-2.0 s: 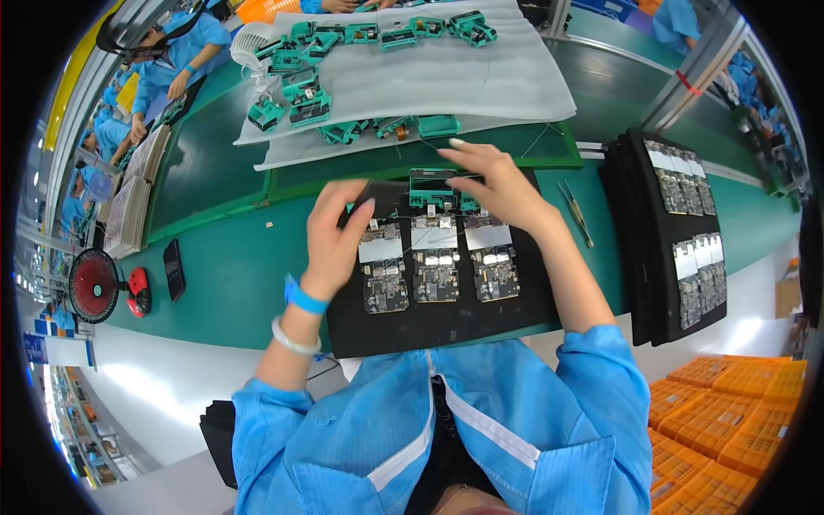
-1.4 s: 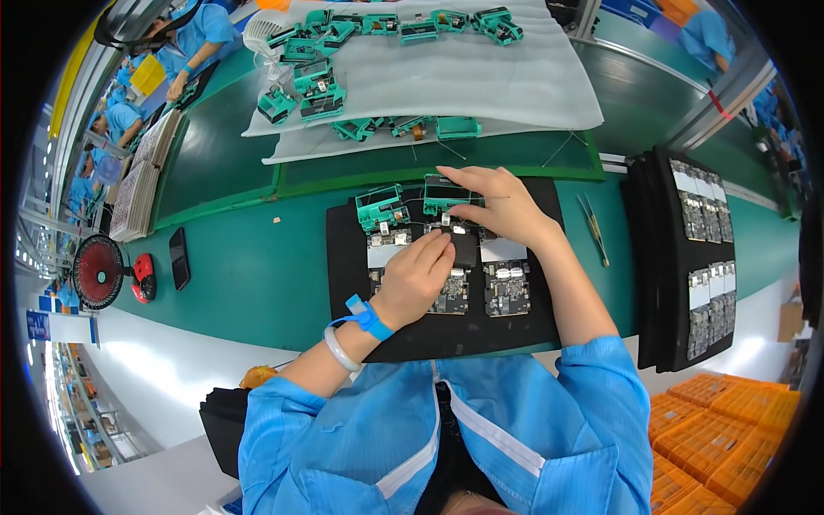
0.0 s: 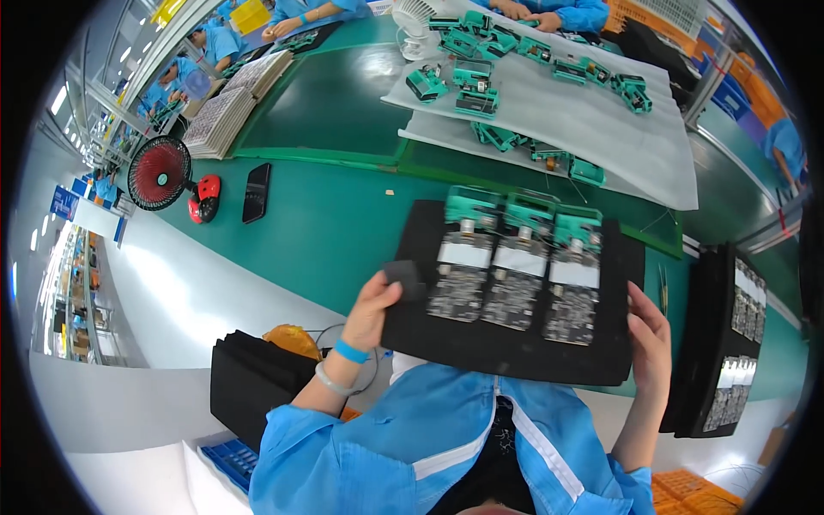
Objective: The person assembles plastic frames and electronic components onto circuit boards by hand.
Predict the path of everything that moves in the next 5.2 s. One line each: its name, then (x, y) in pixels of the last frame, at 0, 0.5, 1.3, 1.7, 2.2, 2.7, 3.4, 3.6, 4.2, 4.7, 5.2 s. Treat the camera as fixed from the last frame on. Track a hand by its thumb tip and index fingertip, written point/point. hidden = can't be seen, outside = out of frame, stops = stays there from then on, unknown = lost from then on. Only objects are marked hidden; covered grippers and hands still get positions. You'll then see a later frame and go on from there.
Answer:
black foam tray: (509, 296) (303, 178) (350, 83) (318, 102) stops
small black pad: (403, 279) (239, 240) (326, 80) (630, 420) (707, 389) (700, 379) (489, 295) (540, 342) (556, 337) (568, 333) (565, 332)
metal tweezers: (663, 288) (663, 288) (663, 288) (663, 288) (663, 288) (663, 288) (663, 288) (663, 288) (661, 285) (608, 288) (597, 291)
circuit board with white label: (460, 276) (256, 199) hidden hidden (312, 107) (312, 107) (312, 107) hidden hidden hidden hidden
circuit board with white label: (516, 283) (285, 168) hidden hidden (318, 90) (318, 90) (318, 90) hidden hidden hidden hidden
circuit board with white label: (573, 296) (324, 138) hidden hidden (324, 73) (324, 73) (324, 73) hidden hidden hidden hidden
green plastic frame module: (472, 209) (234, 169) hidden hidden (277, 119) (277, 119) (277, 119) hidden hidden hidden hidden
green plastic frame module: (529, 216) (266, 132) hidden hidden (282, 99) (282, 99) (282, 99) hidden hidden hidden hidden
green plastic frame module: (578, 228) (301, 111) hidden hidden (290, 82) (290, 82) (290, 82) hidden hidden hidden hidden
circuit board with white label: (720, 394) (720, 394) (720, 394) (720, 394) (710, 379) (704, 371) (495, 302) (497, 284) stops
circuit board with white label: (734, 391) (734, 391) (734, 391) (734, 391) (726, 384) (725, 380) (554, 299) (556, 294) (559, 304) stops
circuit board with white label: (745, 388) (745, 388) (745, 388) (737, 398) (738, 400) (740, 394) (593, 300) (604, 289) (600, 300) (597, 291) (601, 291)
left hand: (399, 284)/(408, 266) (235, 246)/(247, 232) (325, 88)/(330, 84) (641, 429)/(651, 381) (705, 390)/(702, 385) (697, 378)/(692, 375) (485, 307)/(474, 302) (532, 341)/(519, 331) (577, 343)/(572, 328) (566, 334)/(557, 320) (562, 331)/(554, 319)
right hand: (628, 320)/(629, 285) (446, 195)/(434, 166) (737, 399)/(749, 399) (726, 402)/(737, 399) (726, 411)/(739, 396) (728, 410)/(737, 395) (588, 322)/(598, 300) (599, 312)/(611, 287) (665, 295)/(668, 295) (606, 302)/(607, 281) (595, 311)/(596, 287)

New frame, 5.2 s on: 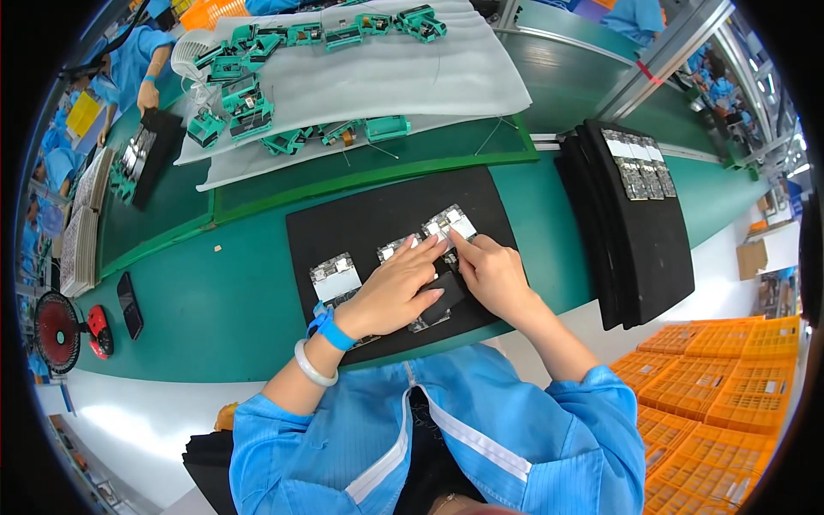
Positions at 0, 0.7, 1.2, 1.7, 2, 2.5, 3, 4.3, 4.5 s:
small black pad: (442, 294) (441, 292) (441, 292) (401, 319) (400, 318) (402, 317) (352, 344) stops
metal tweezers: (456, 237) (456, 233) (456, 234) (436, 253) (410, 263) (407, 262) (360, 280) (339, 293) (350, 280)
left hand: (436, 294)/(423, 287) (435, 292)/(424, 284) (436, 290)/(425, 282) (404, 316)/(386, 312) (396, 321)/(376, 317) (397, 319)/(378, 316) (347, 342)/(329, 342) stops
right hand: (464, 256)/(453, 233) (464, 252)/(453, 232) (463, 254)/(453, 229) (448, 270)/(439, 247) (421, 281)/(411, 256) (418, 280)/(408, 256) (387, 297)/(373, 272) (357, 310)/(343, 282) (375, 295)/(365, 269)

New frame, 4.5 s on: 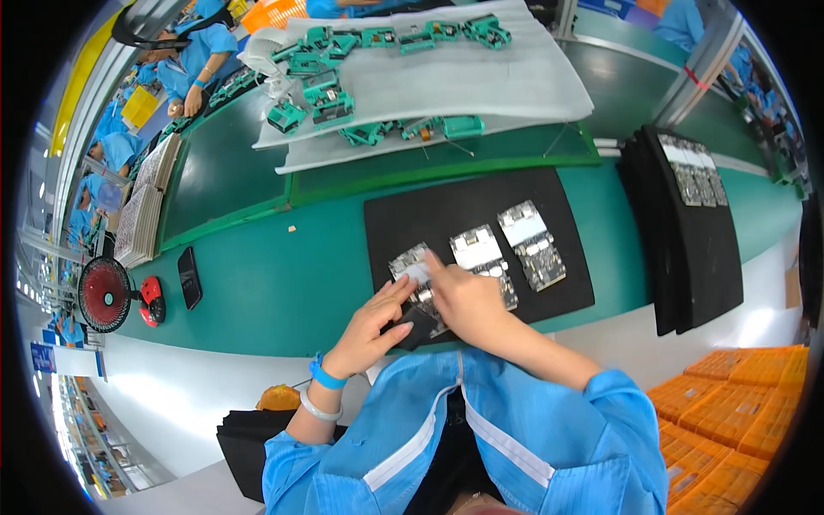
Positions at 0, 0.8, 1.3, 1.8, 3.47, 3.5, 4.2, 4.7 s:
small black pad: (415, 327) (428, 286) (417, 223) (456, 205) (425, 288) (425, 287) (430, 287) (430, 283)
metal tweezers: (430, 259) (586, 204) stops
green plastic frame module: (332, 108) (324, 115) (386, 111) (458, 173) (406, 240) (406, 240) (403, 246) (403, 249)
green plastic frame module: (322, 88) (318, 96) (380, 92) (524, 209) stops
left hand: (412, 328)/(392, 325) (423, 289)/(424, 290) (413, 238)/(408, 232) (455, 216)/(453, 205) (409, 309)/(411, 290) (410, 308)/(413, 289) (416, 305)/(418, 289) (419, 302)/(419, 286)
right hand: (445, 284)/(438, 257) (341, 134)/(332, 118) (403, 128)/(417, 120) (501, 168)/(496, 149) (415, 254)/(419, 233) stops

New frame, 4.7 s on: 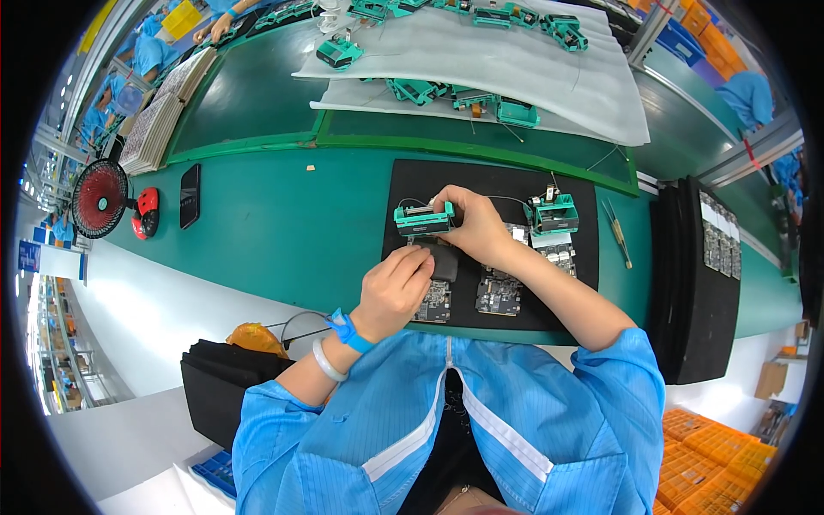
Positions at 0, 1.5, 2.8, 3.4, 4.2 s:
small black pad: (442, 261) (437, 238) (502, 326) (488, 330) (502, 266)
green plastic frame module: (554, 214) (548, 211) (553, 176) (489, 212) (488, 217)
left hand: (424, 277)/(430, 261) (429, 245)/(425, 235) (495, 329)/(483, 319) (480, 333)/(475, 319) (480, 274)/(493, 261)
right hand: (434, 230)/(438, 212) (544, 223)/(546, 200) (551, 203)/(556, 176) (494, 233)/(505, 214) (500, 238)/(507, 219)

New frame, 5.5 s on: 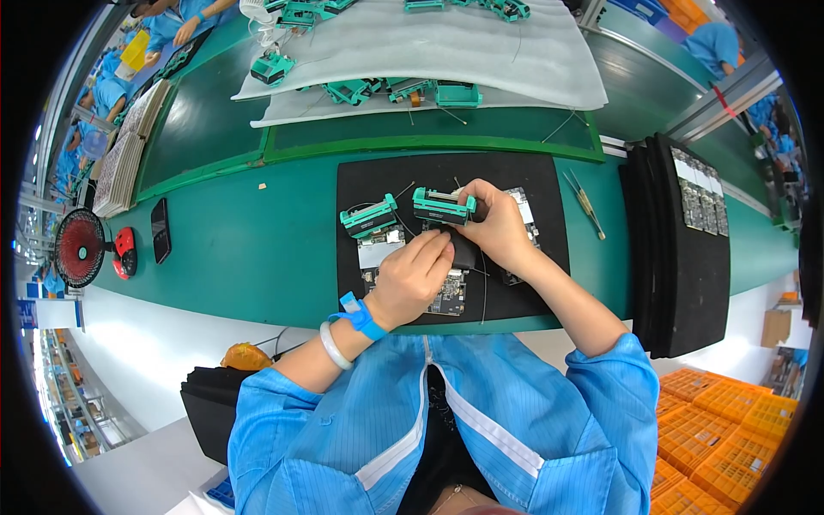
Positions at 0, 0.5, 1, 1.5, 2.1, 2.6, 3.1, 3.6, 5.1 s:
small black pad: (463, 251) (466, 253) (463, 249) (487, 249) (530, 250) (536, 305) (504, 327) (504, 324) (528, 245)
circuit board with white label: (518, 236) (518, 236) (518, 236) (518, 236) (518, 236) (510, 227) (512, 254) stops
green plastic frame module: (424, 4) (424, 4) (424, 4) (413, 0) (544, 204) (633, 198) (522, 192) (517, 196) (513, 201)
left hand: (440, 259)/(448, 247) (444, 263)/(449, 252) (442, 263)/(450, 250) (455, 265)/(457, 250) (516, 264)/(520, 252) (530, 312)/(517, 298) (496, 331)/(482, 320) (496, 330)/(482, 318) (509, 253)/(514, 245)
right hand: (453, 223)/(462, 207) (455, 224)/(462, 205) (445, 14)/(448, 0) (419, 17)/(425, 7) (576, 211)/(564, 175) (626, 212)/(630, 197) (520, 211)/(533, 195) (516, 216)/(526, 198) (517, 219)/(528, 205)

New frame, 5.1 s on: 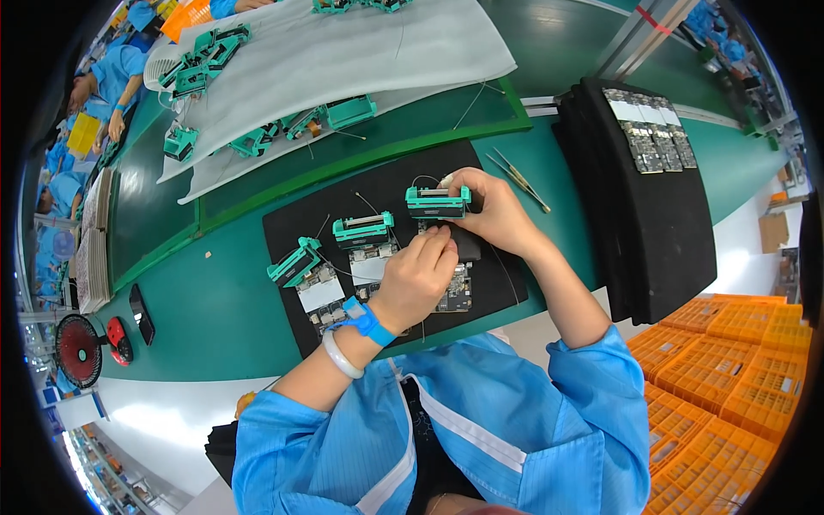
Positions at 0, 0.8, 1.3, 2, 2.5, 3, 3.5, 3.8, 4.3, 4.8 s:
black foam tray: (393, 247) (393, 247) (393, 247) (393, 247) (388, 262) (255, 315) (141, 275) (136, 203) (113, 176) (113, 176)
small black pad: (465, 243) (418, 309) (354, 240) (373, 242) (287, 310) (206, 366) (135, 341) (126, 255) (143, 228) (230, 295)
circuit board with white label: (324, 303) (324, 303) (324, 303) (324, 303) (312, 318) (220, 391) (146, 318) (147, 211) (121, 181) (121, 181)
circuit board with white label: (373, 276) (373, 276) (373, 276) (373, 276) (384, 294) (263, 352) (142, 274) (144, 193) (127, 162) (127, 162)
circuit board with white label: (449, 268) (449, 268) (445, 262) (433, 273) (435, 285) (294, 327) (141, 240) (139, 180) (126, 147) (126, 147)
green plastic frame module: (294, 261) (294, 261) (294, 261) (294, 261) (293, 248) (179, 338) (124, 321) (124, 247) (108, 220) (108, 220)
green plastic frame module: (363, 229) (363, 229) (363, 229) (363, 229) (364, 223) (208, 294) (116, 279) (124, 211) (102, 207) hidden
green plastic frame module: (438, 201) (438, 184) (445, 183) (422, 200) (420, 206) (242, 253) (115, 248) (122, 198) (98, 193) hidden
left hand: (447, 257)/(449, 248) (409, 312)/(414, 302) (342, 243)/(341, 235) (360, 255)/(346, 250) (274, 315)/(283, 314) (200, 373)/(203, 355) (132, 346)/(136, 326) (111, 250)/(117, 240) (133, 244)/(141, 225) (216, 292)/(222, 295)
right hand: (449, 217)/(455, 200) (451, 208)/(451, 161) (453, 201)/(459, 165) (458, 196)/(459, 156) (509, 232)/(506, 213) (357, 241)/(339, 227) (448, 280)/(442, 235) (466, 299)/(468, 253) (458, 305)/(463, 259) (640, 253)/(642, 223)

